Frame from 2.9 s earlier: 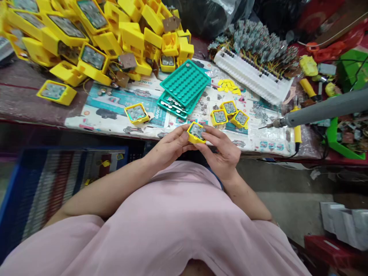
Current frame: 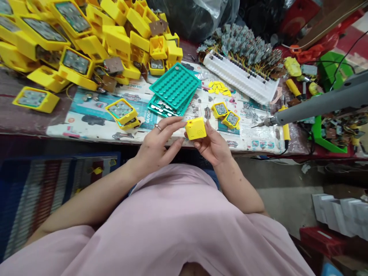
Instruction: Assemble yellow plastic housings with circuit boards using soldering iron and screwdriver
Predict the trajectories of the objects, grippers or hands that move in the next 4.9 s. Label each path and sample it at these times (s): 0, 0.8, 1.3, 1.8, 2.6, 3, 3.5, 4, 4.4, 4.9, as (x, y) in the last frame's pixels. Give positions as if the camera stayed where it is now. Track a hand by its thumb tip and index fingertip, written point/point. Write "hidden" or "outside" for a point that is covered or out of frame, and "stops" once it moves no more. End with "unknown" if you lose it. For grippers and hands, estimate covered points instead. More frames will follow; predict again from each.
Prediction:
yellow plastic housing with grey buttons: (195, 129) (190, 135) (187, 139) (164, 121) (129, 96) (136, 79) stops
yellow plastic housing with grey buttons: (232, 120) (232, 120) (232, 120) (227, 116) (218, 110) (196, 124) (187, 126) (187, 128) (187, 130) (183, 133)
left hand: (181, 141)/(188, 124) (185, 143)/(186, 133) (180, 149)/(181, 131) unknown
right hand: (204, 119)/(194, 122) (198, 124)/(189, 122) (192, 133)/(189, 121) (204, 115)/(215, 98) (228, 104)/(214, 104) (202, 129)/(199, 117) (187, 139)/(188, 123) (189, 136)/(185, 127) (186, 142)/(185, 130) (185, 146)/(184, 135)

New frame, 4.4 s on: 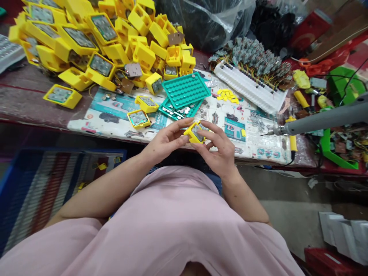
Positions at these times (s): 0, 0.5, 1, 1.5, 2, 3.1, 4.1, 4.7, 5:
yellow plastic housing with grey buttons: (195, 133) (192, 135) (194, 140) (198, 132) (194, 139) (190, 131) (110, 107) (125, 109) (125, 109)
yellow plastic housing with grey buttons: hidden hidden hidden hidden hidden hidden (201, 130) (215, 123) (212, 127)
left hand: (191, 138)/(195, 122) (188, 138)/(194, 125) (187, 137)/(194, 128) (196, 137)/(193, 129) (191, 145)/(192, 130) (184, 130)/(187, 126) (128, 123)/(98, 93) (141, 127)/(143, 106) (182, 136)/(188, 124)
right hand: (195, 144)/(195, 133) (193, 148)/(194, 138) (198, 144)/(194, 135) (196, 138)/(197, 120) (200, 142)/(196, 131) (194, 141)/(194, 124) (197, 138)/(207, 122) (227, 121)/(208, 126) (222, 125)/(206, 128)

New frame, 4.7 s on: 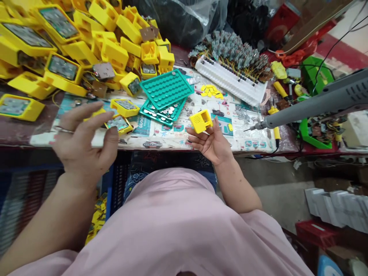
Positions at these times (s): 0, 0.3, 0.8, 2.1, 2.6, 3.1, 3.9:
yellow plastic housing with grey buttons: (98, 116) (98, 116) (98, 116) (79, 130) (64, 129) hidden hidden
yellow plastic housing with grey buttons: (201, 121) (198, 125) (185, 141) (61, 197) hidden hidden (118, 179)
yellow plastic housing with grey buttons: (119, 124) (119, 124) (119, 124) (115, 128) (104, 132) (79, 157) (24, 211)
left hand: (120, 134)/(115, 111) (166, 139)/(171, 126) (185, 148)/(188, 125) (75, 188)/(80, 186) unknown
right hand: (212, 118)/(194, 125) (206, 123)/(192, 127) (188, 148)/(187, 129) (108, 139)/(89, 121) (104, 143)/(85, 120) (16, 130)/(25, 114) (25, 181)/(4, 162)

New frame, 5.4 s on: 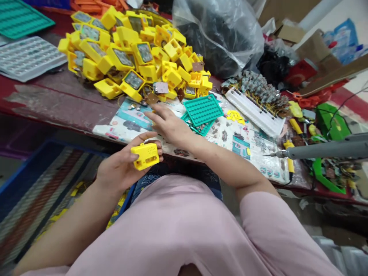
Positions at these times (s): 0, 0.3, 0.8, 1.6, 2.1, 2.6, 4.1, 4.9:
yellow plastic housing with grey buttons: (145, 156) (154, 146) (181, 133) (210, 140) (210, 145) (207, 140) (205, 142) (205, 143)
left hand: (142, 154)/(156, 135) (154, 142)/(161, 132) (175, 121)/(187, 121) (211, 139)/(210, 128) (218, 147)/(213, 138) (214, 136)/(206, 131) (215, 142)/(203, 133) (214, 144)/(207, 133)
right hand: (154, 128)/(144, 116) (202, 95)/(197, 96) (209, 99)/(209, 99) (218, 148)/(214, 147) (220, 151)/(211, 149) (217, 136)/(214, 137) (222, 140)/(220, 138) (215, 147)/(208, 143)

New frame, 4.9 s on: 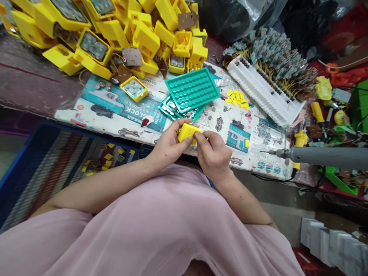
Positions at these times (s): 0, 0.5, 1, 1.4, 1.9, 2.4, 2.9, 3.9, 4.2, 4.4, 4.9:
yellow plastic housing with grey buttons: (189, 134) (191, 134) (196, 134) (204, 143) (202, 147) (200, 135) (196, 129) (197, 144) (198, 147) (188, 147) (184, 136)
left hand: (198, 137)/(192, 122) (199, 140)/(197, 123) (199, 137)/(204, 122) (193, 154)/(203, 130) (194, 152)/(206, 144) (202, 142)/(202, 130) (200, 137)/(194, 121) (190, 152)/(198, 142) (186, 152)/(199, 147) (183, 151)/(201, 143) (195, 139)/(191, 130)
right hand: (200, 139)/(192, 134) (199, 141)/(200, 129) (198, 142)/(201, 129) (213, 152)/(212, 149) (212, 150)/(208, 147) (210, 136)/(203, 128) (201, 144)/(205, 124) (205, 148)/(199, 141) (204, 151)/(200, 142) (204, 150)/(193, 143) (239, 144)/(239, 137)

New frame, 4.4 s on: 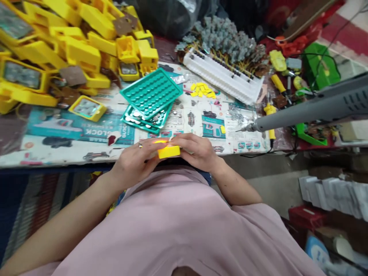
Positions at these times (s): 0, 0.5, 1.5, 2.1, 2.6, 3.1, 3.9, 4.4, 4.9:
yellow plastic housing with grey buttons: (168, 150) (162, 141) (175, 143) (178, 145) (179, 137) (182, 136) (202, 141) (194, 138) (196, 141)
grey electric screwdriver: (308, 110) (308, 110) (308, 110) (308, 110) (308, 110) (308, 110) (323, 115) (361, 125) (336, 114)
small yellow battery cover: (223, 130) (225, 129) (178, 142) (181, 145) (182, 136) (196, 135) hidden hidden hidden
left hand: (161, 156)/(172, 145) (168, 142)/(163, 133) (180, 142)/(178, 135) (181, 142)/(182, 137) (182, 138)/(177, 128) (194, 134)/(191, 129) (206, 142)/(204, 135) (229, 122)/(229, 123) (216, 143)/(222, 139)
right hand: (180, 149)/(168, 146) (216, 133)/(215, 126) (184, 153)/(178, 150) (178, 148)/(175, 133) (186, 147)/(186, 128) (271, 145)/(314, 126) (271, 128)/(310, 90) (295, 139)/(302, 129) (299, 125)/(286, 90)

